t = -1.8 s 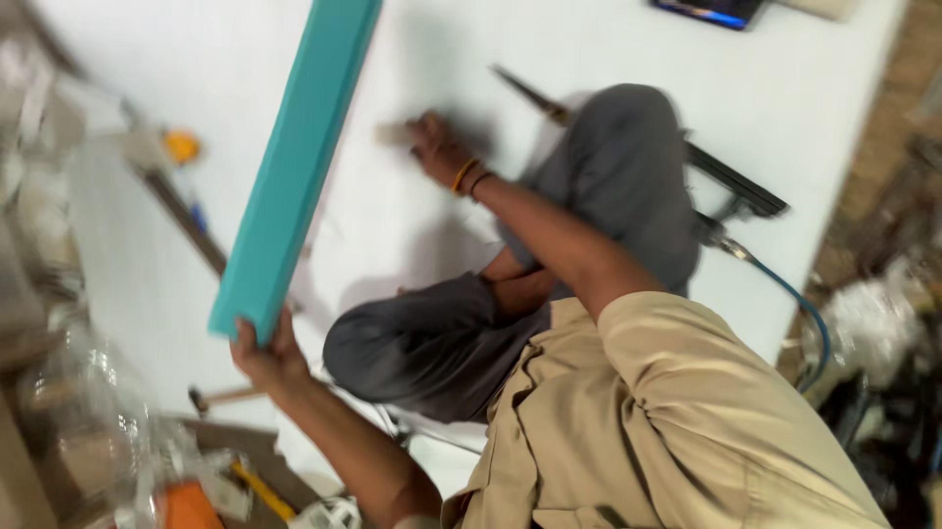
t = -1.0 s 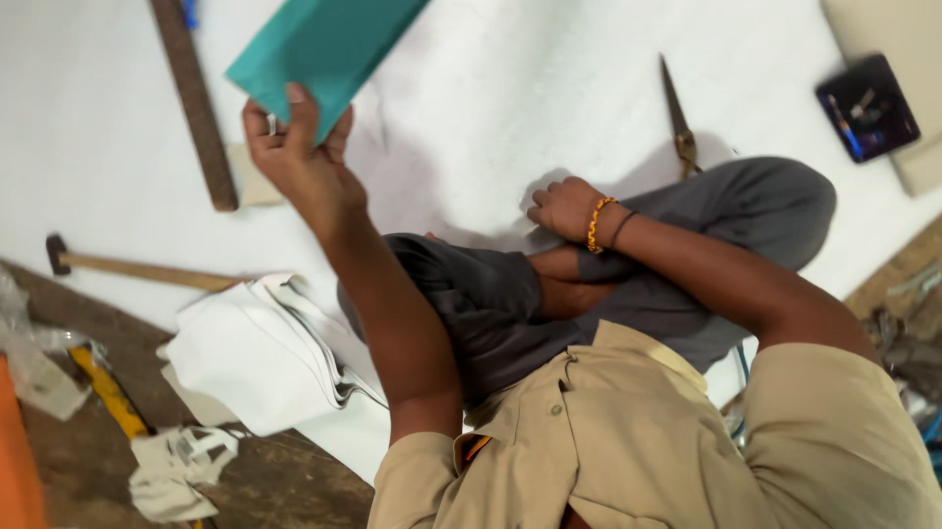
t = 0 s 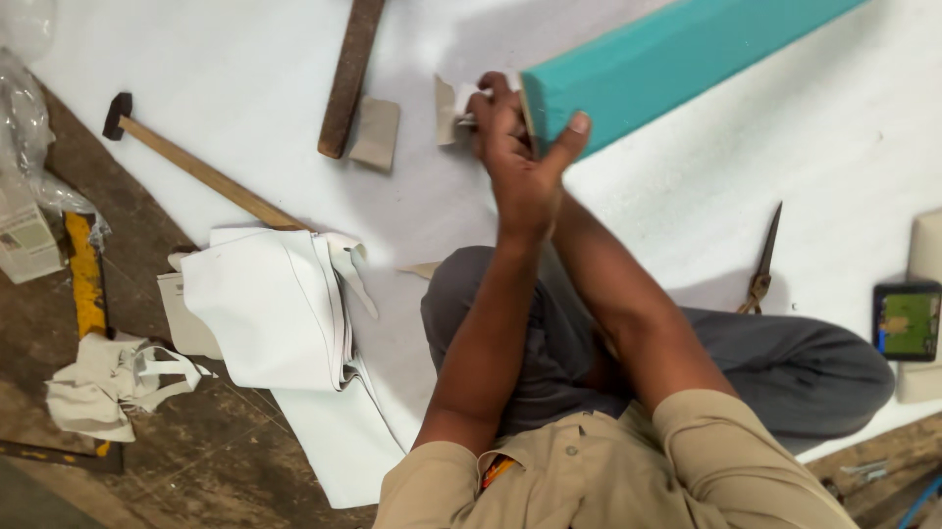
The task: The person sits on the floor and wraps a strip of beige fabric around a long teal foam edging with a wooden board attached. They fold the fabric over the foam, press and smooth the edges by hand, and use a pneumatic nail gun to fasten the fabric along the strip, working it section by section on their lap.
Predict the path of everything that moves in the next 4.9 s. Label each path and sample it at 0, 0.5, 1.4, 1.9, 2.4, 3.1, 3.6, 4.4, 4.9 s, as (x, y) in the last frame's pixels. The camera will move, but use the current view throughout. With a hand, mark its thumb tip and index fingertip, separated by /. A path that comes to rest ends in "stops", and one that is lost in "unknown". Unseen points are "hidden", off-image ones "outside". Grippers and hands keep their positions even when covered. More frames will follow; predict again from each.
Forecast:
teal foam strip with wooden board: (699, 51) (725, 56) (700, 50) (610, 140) (581, 170) (559, 108) (580, 80) stops
beige fabric strip with white backing: (265, 306) (265, 306) (265, 306) (265, 306) (265, 306) (265, 306) (265, 306) (225, 501) (431, 225)
small beige fabric scrap: (375, 134) (369, 153) hidden hidden hidden hidden hidden hidden hidden
left hand: (582, 124)/(557, 105) (591, 136)/(561, 106) (568, 121)/(545, 90) (443, 195)/(435, 186) (420, 213)/(407, 199) (398, 207)/(383, 175) (348, 307)/(337, 306) (155, 480)/(149, 466) (483, 198)/(489, 189)
right hand: (498, 124)/(491, 113) (397, 164)/(380, 150) (568, 225)/(561, 219) (567, 285)/(567, 275) (559, 287)/(561, 274) (634, 144)/(643, 105) (617, 236)/(613, 231) (619, 228)/(616, 224) (652, 154)/(602, 185)

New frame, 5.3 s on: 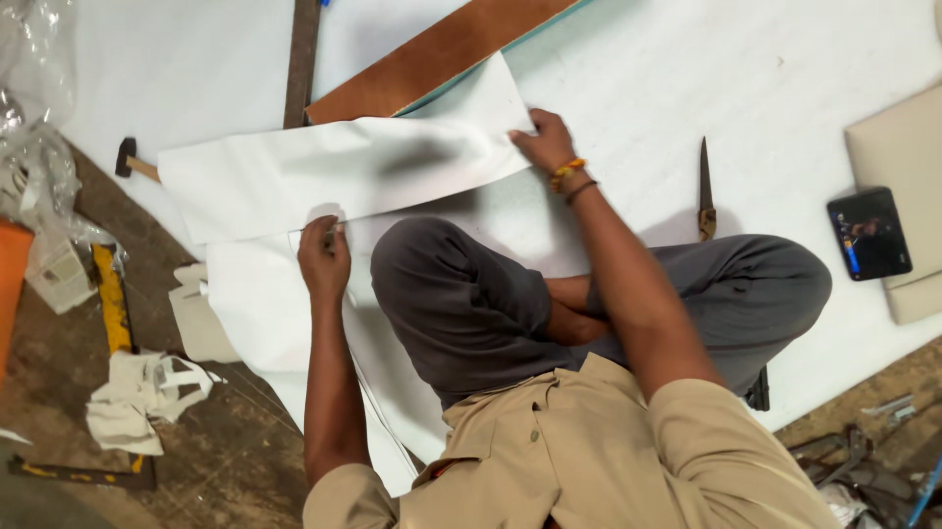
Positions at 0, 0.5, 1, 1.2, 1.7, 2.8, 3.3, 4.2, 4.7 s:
teal foam strip with wooden board: (449, 51) (449, 51) (449, 51) (449, 51) (461, 36) (508, 134) (510, 128) (504, 133) (503, 134)
beige fabric strip with white backing: (350, 166) (508, 133) (517, 129) (521, 123) (520, 156) stops
left hand: (338, 228)/(337, 221) (399, 212)/(377, 187) (404, 220)/(379, 197) (398, 219)/(376, 195) (328, 112)/(317, 116) (357, 199)/(350, 207) (355, 197)/(351, 204) (359, 209)/(352, 209) (364, 211)/(352, 206)
right hand: (513, 127)/(520, 115) (693, 84)/(712, 72) (693, 52)/(697, 48) (800, 36)/(822, 18) outside (658, 79)/(659, 82) (655, 79)/(656, 81) (664, 73)/(669, 71) (682, 74)/(687, 80)

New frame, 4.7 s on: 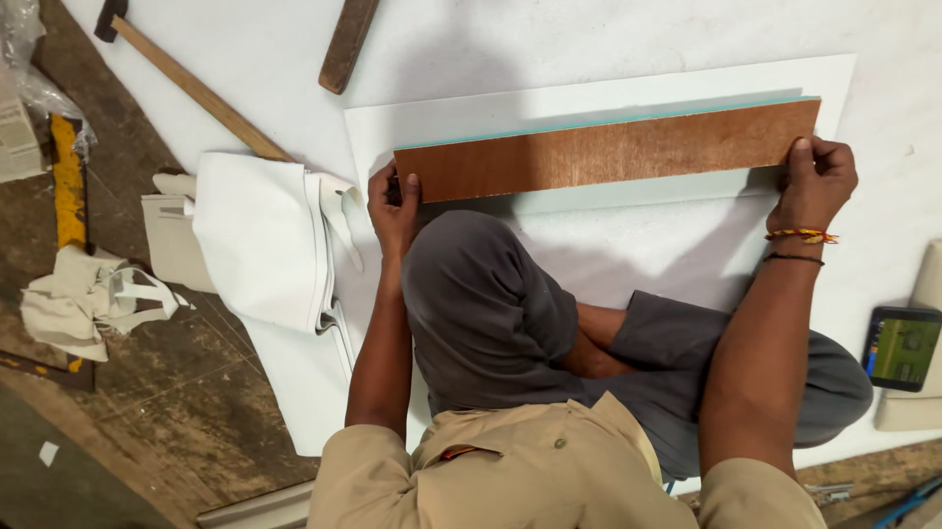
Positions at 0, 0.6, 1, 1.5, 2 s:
teal foam strip with wooden board: (606, 151) (597, 149) (609, 154) (703, 175) (703, 175)
beige fabric strip with white backing: (606, 191) (606, 191) (606, 191) (633, 188) (635, 119)
left hand: (413, 175)/(398, 161) (401, 170)/(388, 157) (399, 167)/(385, 150) (562, 148)/(560, 106) (754, 114)/(748, 67)
right hand: (803, 138)/(805, 146) (795, 140)/(798, 147) (793, 133)/(792, 139) (798, 113)/(833, 117) (788, 115)/(805, 124)

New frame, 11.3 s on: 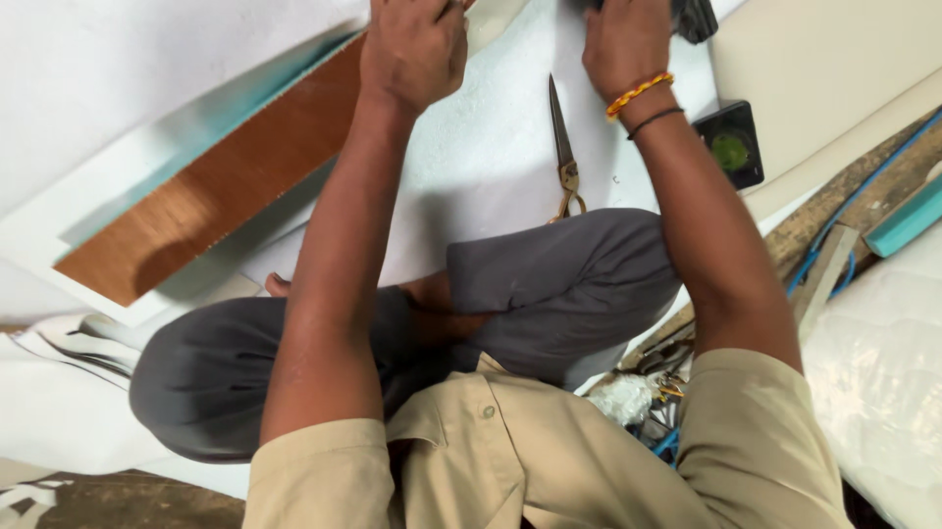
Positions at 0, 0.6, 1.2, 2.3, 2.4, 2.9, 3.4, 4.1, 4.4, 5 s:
teal foam strip with wooden board: (243, 165) (260, 157) (273, 142) (355, 39) (342, 45) (326, 49) (313, 41) (329, 48) (314, 45) (328, 55)
beige fabric strip with white backing: (213, 125) (227, 114) (240, 100) (378, 91) (378, 91) (379, 89) (386, 74) (387, 87) (391, 79) (393, 98)
red and grey pneumatic nail gun: (677, 18) outside stops
left hand: (452, 22)/(458, 12) (451, 28)/outside (458, 22)/outside (152, 79)/(115, 42) (78, 170)/(31, 160) (133, 208)/(117, 209) (158, 166)/(155, 171) (146, 182)/(129, 172) (165, 134)/(134, 125) (156, 145)/(143, 150)
right hand: (584, 15)/outside outside (254, 277)/(212, 228) (260, 194)/(195, 148) (263, 195)/(194, 152) (274, 188)/(195, 149) (238, 163)/(191, 124) (196, 117)/(118, 77) (180, 124)/(110, 88) (182, 130)/(134, 91)

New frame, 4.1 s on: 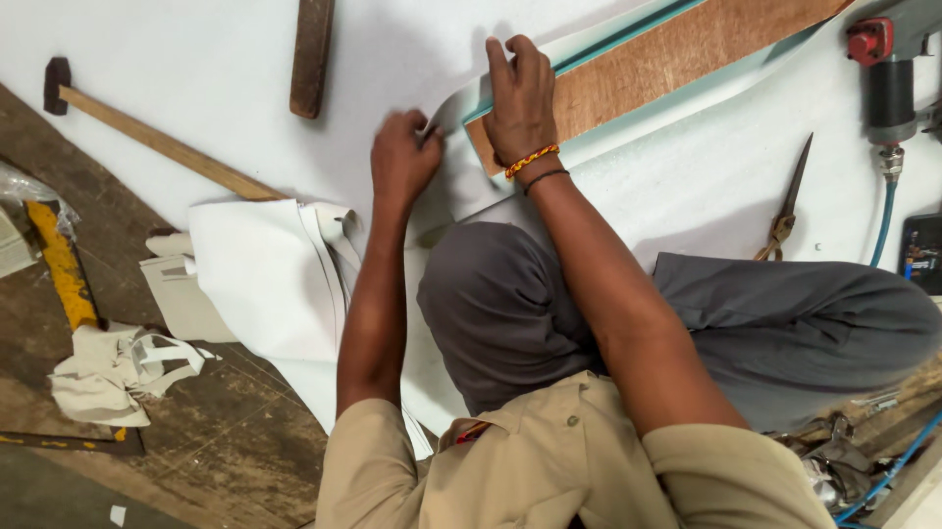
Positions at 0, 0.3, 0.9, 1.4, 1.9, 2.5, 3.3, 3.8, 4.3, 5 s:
teal foam strip with wooden board: (662, 66) (662, 59) (664, 70) (670, 64) (678, 53) (657, 87) (653, 91) (671, 72) (704, 42) (695, 37)
beige fabric strip with white backing: (670, 112) (671, 106) (664, 122) (672, 116) (689, 96) (666, 124) (664, 126) (676, 117) (724, 93) (751, 72)
red and grey pneumatic nail gun: (895, 66) (895, 66) (895, 66) (895, 66) (895, 66) (895, 66) (895, 66) (908, 63) outside (582, 106)
left hand: (439, 126)/(429, 115) (472, 95)/(456, 81) (481, 99)/(468, 100) (475, 115)/(465, 112) (481, 116)/(456, 111) (467, 104)/(465, 104) (486, 154)/(490, 128) (513, 165)/(493, 129) (517, 165)/(500, 131) (524, 158)/(502, 119)
right hand: (508, 89)/(491, 40) (500, 89)/(488, 45) (492, 95)/(493, 54) (502, 93)/(497, 49) (493, 121)/(516, 97) (494, 135)/(520, 98) (505, 134)/(519, 106) (851, 71)/(883, 61) (882, 97)/(934, 86) (579, 162)/(575, 97)

